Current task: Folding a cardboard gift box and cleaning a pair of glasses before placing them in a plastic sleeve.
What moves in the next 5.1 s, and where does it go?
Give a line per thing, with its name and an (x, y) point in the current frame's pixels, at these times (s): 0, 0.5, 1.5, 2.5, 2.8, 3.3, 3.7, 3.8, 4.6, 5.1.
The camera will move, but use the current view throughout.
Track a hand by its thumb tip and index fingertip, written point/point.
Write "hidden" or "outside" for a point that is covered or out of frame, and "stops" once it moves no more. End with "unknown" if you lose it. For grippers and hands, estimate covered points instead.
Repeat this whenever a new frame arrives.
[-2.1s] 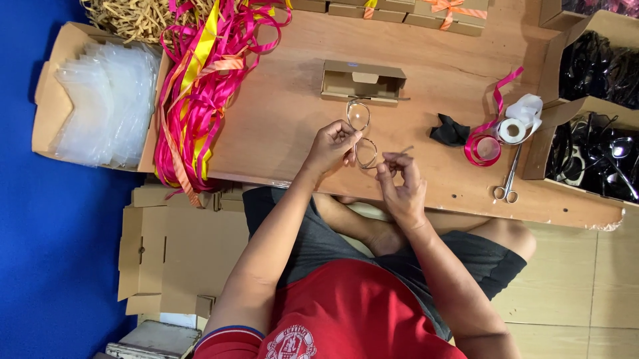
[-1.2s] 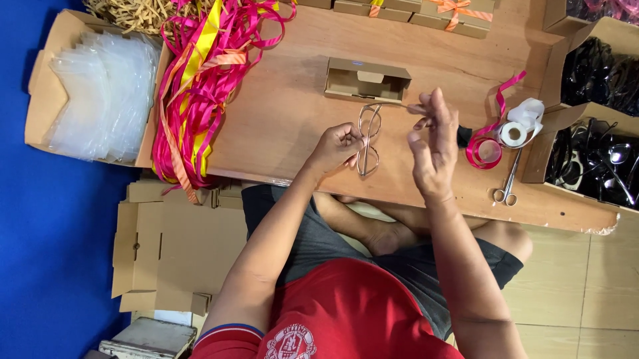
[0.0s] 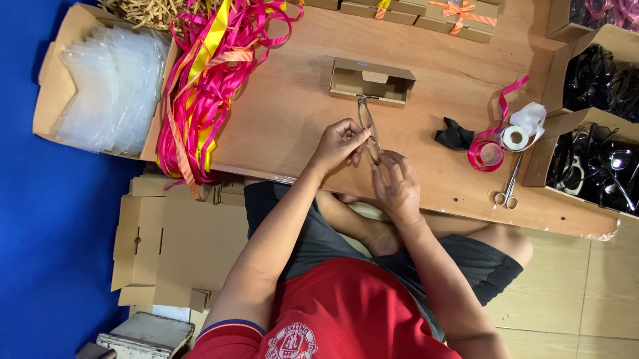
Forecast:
thin-framed eyeglasses: (369, 132) (377, 137) (383, 136) (385, 132) (379, 130) (386, 137) (386, 137) (386, 137) (385, 134) (382, 156)
clear plastic sleeve: hidden hidden hidden (76, 60) (224, 89) (334, 129) (339, 127) (336, 129) (321, 124) (320, 123)
left hand: (367, 133)/(361, 140) (358, 139)/(355, 143) (132, 84)/(113, 88) (93, 84)/(86, 77) (239, 119)/(243, 108) (335, 147)/(340, 136) (333, 153)/(313, 139) (336, 151)/(329, 149) (338, 129)/(337, 140) (338, 130)/(338, 140)
right hand: (374, 165)/(379, 154) (404, 148)/(406, 141) (417, 142)/(417, 137) (420, 137)/(419, 131) (413, 137)/(411, 130) (412, 151)/(413, 142) (367, 148)/(377, 135) (361, 151)/(373, 135) (384, 146)/(396, 138) (379, 166)/(390, 158)

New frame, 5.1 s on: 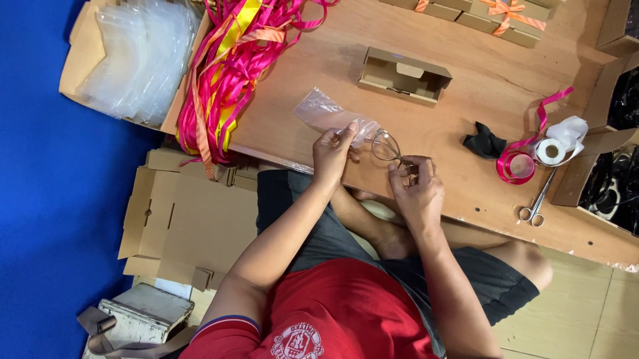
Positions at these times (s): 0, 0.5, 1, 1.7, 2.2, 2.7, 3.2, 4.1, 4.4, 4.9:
thin-framed eyeglasses: (396, 158) (386, 158) (371, 141) (366, 134) (367, 129) (361, 129) (383, 139) (391, 136) (401, 115) (415, 101)
clear plastic sleeve: (336, 117) (342, 118) (346, 108) (353, 123) (365, 133) (367, 138) (392, 142) (393, 135) (401, 115) (413, 103)
left hand: (354, 125)/(353, 137) (362, 132)/(358, 138) (365, 135)/(361, 138) (377, 152)/(372, 152) (384, 163)/(380, 163) (384, 164)/(381, 163) (358, 138)/(360, 133) (364, 129)/(366, 126) (366, 105)/(364, 103) (372, 71)/(369, 34)
right hand: (392, 168)/(404, 161) (382, 165)/(394, 159) (387, 165)/(397, 140) (388, 160)/(401, 143) (389, 157)/(395, 152) (404, 156)/(395, 150) (431, 144)/(429, 144) (420, 142)/(420, 138) (430, 127)/(425, 127) (444, 117)/(437, 119)

